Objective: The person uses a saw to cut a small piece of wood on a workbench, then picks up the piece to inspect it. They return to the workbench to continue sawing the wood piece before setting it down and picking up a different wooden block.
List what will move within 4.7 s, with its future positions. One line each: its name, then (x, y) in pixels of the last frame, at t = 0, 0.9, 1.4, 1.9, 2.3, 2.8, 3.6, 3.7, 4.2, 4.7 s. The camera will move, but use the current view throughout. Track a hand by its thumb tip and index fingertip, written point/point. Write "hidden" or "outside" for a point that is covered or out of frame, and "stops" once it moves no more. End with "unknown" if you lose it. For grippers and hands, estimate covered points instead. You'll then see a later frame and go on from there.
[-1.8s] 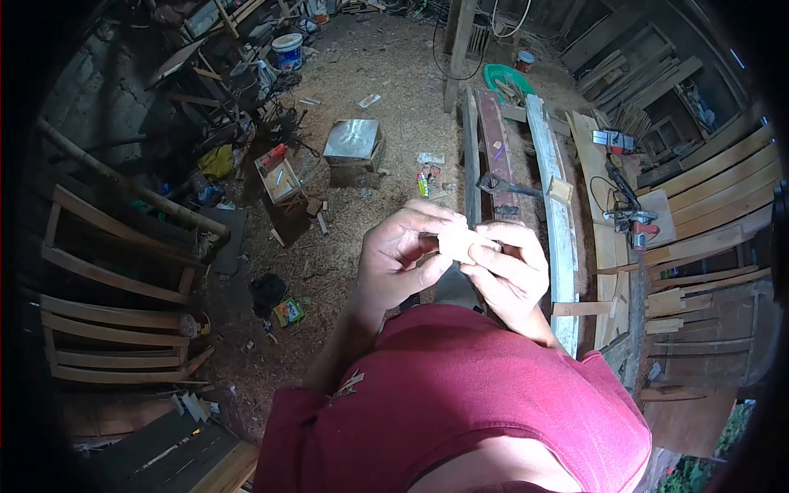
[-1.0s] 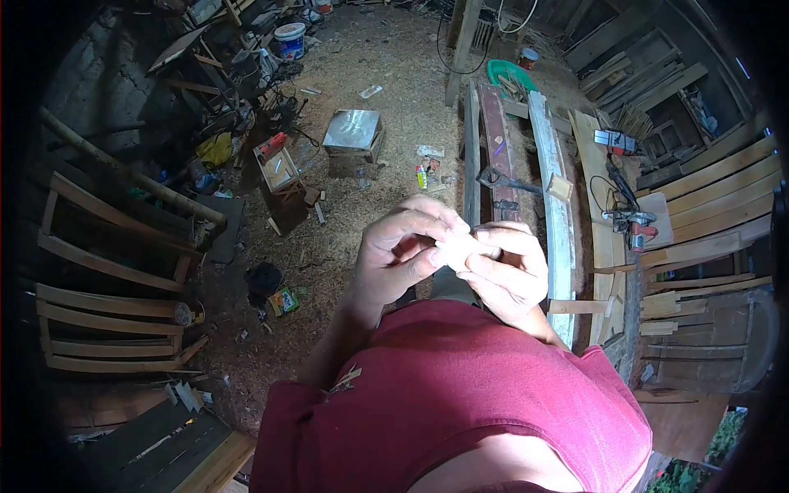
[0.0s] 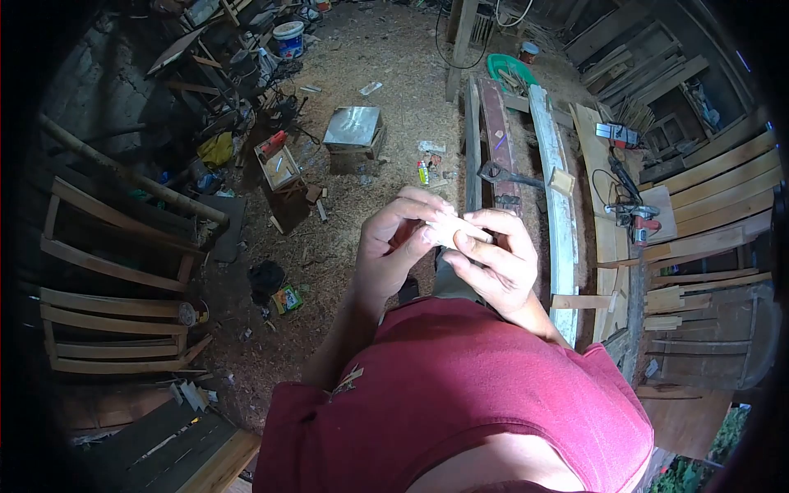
light wooden strip with pointed end: (454, 230) (448, 232) (441, 224) (451, 226) (454, 233) (459, 225) (448, 161) (447, 157) (452, 148) (465, 141)
left hand: (432, 234)/(437, 220) (430, 240)/(433, 220) (416, 227)/(395, 195) (431, 234)/(415, 206) (436, 250)/(434, 229) (442, 241)/(437, 225) (423, 167)/(426, 179) (426, 165)/(429, 175) (436, 149)/(436, 160) (446, 143)/(449, 151)
right hand: (445, 262)/(452, 238) (450, 255)/(446, 241) (451, 239)/(458, 209) (454, 235)/(457, 220) (459, 246)/(465, 227) (464, 237)/(468, 219) (502, 160)/(507, 158) (497, 169)/(501, 167) (480, 168)/(490, 165) (496, 168)/(510, 162)

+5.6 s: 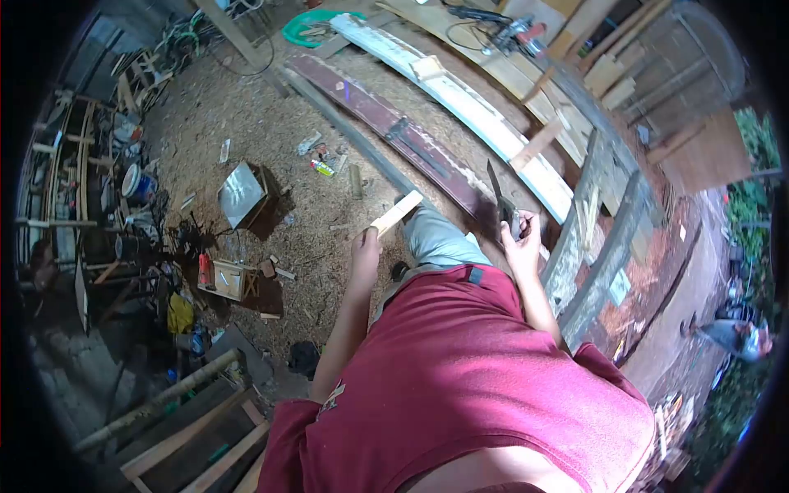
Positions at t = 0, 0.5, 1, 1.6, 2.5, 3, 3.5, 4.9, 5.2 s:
light wooden strip with pointed end: (394, 214) (471, 203) (476, 180) (467, 186) (466, 188) (471, 193) (478, 204) stops
dark hand saw: (503, 203) (551, 231) (531, 203) (503, 198) (492, 184) (482, 221) (481, 227) (475, 227) (476, 221)
left hand: (372, 226)/(381, 237) (453, 211)/(453, 226) (467, 186)/(468, 196) (455, 195)/(453, 206) (456, 196)/(452, 208) (456, 204)/(454, 211) (460, 213)/(457, 216) stops
right hand: (504, 224)/(516, 215) (547, 238)/(557, 231) (527, 214)/(535, 204) (505, 215)/(513, 202) (509, 202)/(508, 199) (496, 241)/(495, 243) (491, 250)/(489, 247) (487, 249)/(486, 250) (489, 244)/(489, 247)

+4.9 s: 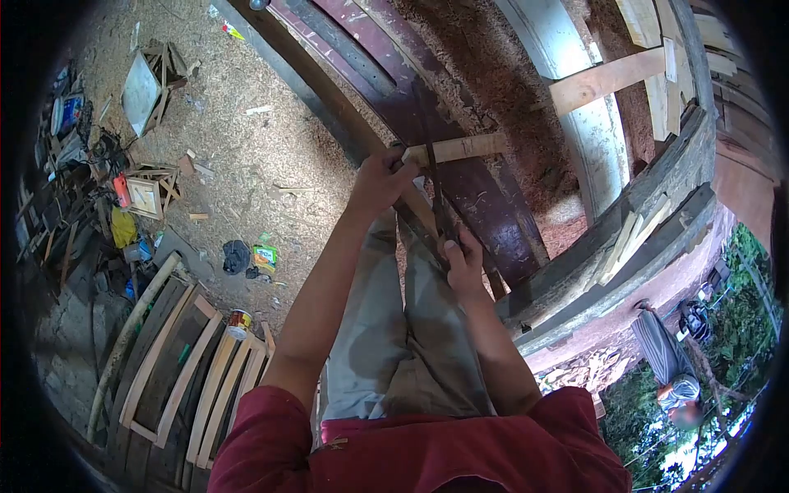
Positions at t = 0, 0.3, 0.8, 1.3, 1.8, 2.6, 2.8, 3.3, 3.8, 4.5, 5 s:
dark hand saw: (436, 185) (436, 189) (436, 187) (435, 186) (440, 207) (439, 205) (441, 206) (437, 187) (435, 176) (440, 203) (433, 178)
right hand: (444, 241)/(444, 233) (446, 247)/(445, 252) (448, 243)/(449, 246) (439, 245)/(446, 236) (446, 266)/(449, 256) (450, 259)/(452, 253) (451, 266)/(452, 255) (445, 247)/(456, 236) (445, 239)/(445, 232) (449, 261)/(453, 251) (446, 240)/(450, 235)

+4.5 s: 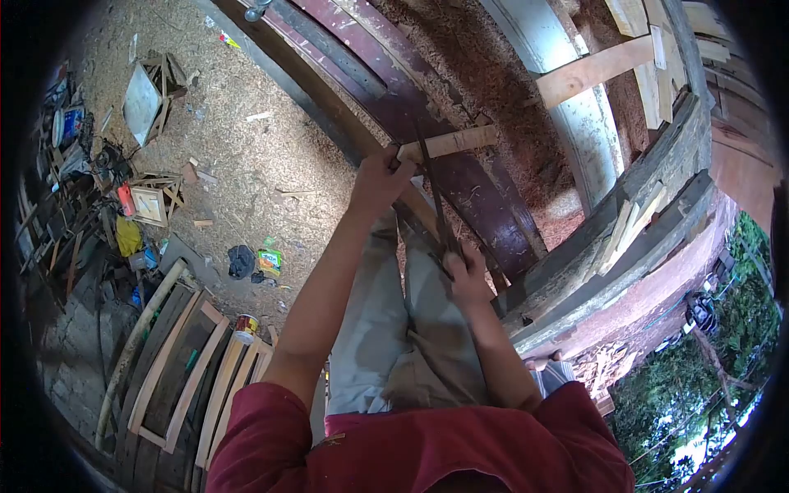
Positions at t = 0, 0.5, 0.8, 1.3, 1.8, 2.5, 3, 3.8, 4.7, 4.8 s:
light wooden strip with pointed end: (446, 144) (447, 142) (449, 150) (447, 149) (451, 145) (455, 143) (455, 143) (455, 143) (455, 156) (455, 158)
dark hand saw: (436, 200) (429, 175) (443, 219) (434, 197) (428, 176) (473, 167) (429, 114) outside (552, 183) (551, 184)
small pentagonal wood offcut: hidden hidden hidden hidden hidden (403, 153) (332, 119) outside stops
left hand: (409, 163)/(402, 161) (408, 157)/(403, 158) (409, 161)/(402, 162) (410, 162)/(402, 163) (409, 161)/(404, 160) (398, 156)/(392, 152) (327, 125)/(328, 124) outside (456, 165)/(493, 170) (451, 163)/(485, 168)
right hand: (447, 255)/(451, 246) (444, 235)/(447, 230) (450, 272)/(455, 258) (443, 251)/(445, 251) (435, 239)/(441, 231) (470, 227)/(475, 214) (442, 189)/(448, 173) (284, 7)/(294, 4) (527, 237)/(530, 228) (526, 242)/(526, 234)

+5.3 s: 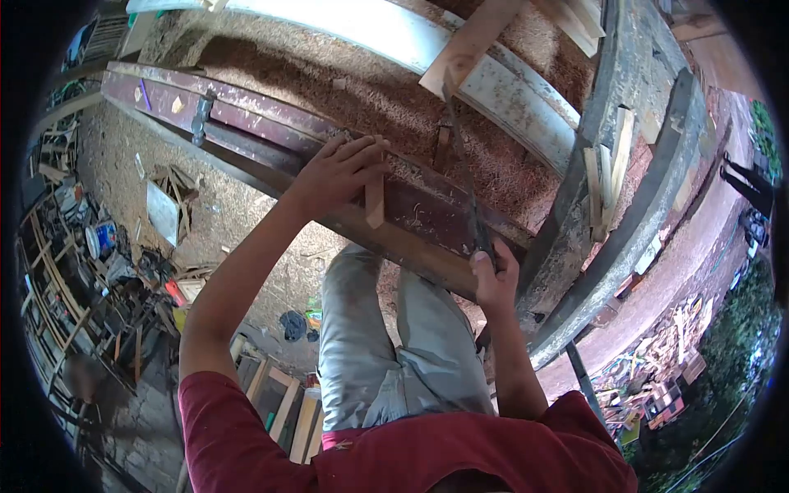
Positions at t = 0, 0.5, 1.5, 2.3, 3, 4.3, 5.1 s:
light wooden strip with pointed end: (374, 197) (378, 171) (399, 157) (393, 157) (395, 154) stops
dark hand saw: (470, 185) (461, 184) (448, 200) (437, 185) (427, 176) (416, 174) (418, 183)
left hand: (361, 186)/(382, 166) (371, 196)/(353, 177) (376, 130)/(351, 116) (366, 133)/(335, 115) stops
right hand: (477, 252)/(479, 247) (473, 250)/(478, 239) (461, 252)/(467, 254) (466, 246)/(464, 224) (458, 217)/(463, 219) (453, 218)/(460, 224) (440, 225)/(435, 190)

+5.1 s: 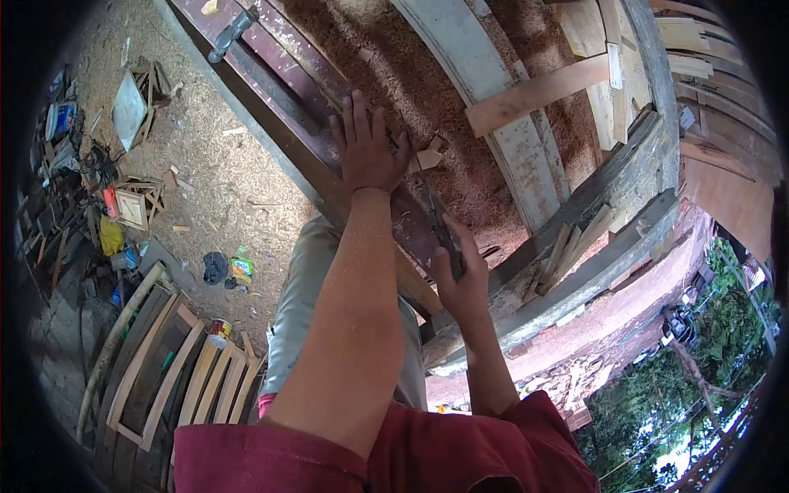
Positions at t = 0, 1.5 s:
right hand: (440, 251)/(447, 219) (456, 255)/(458, 228)

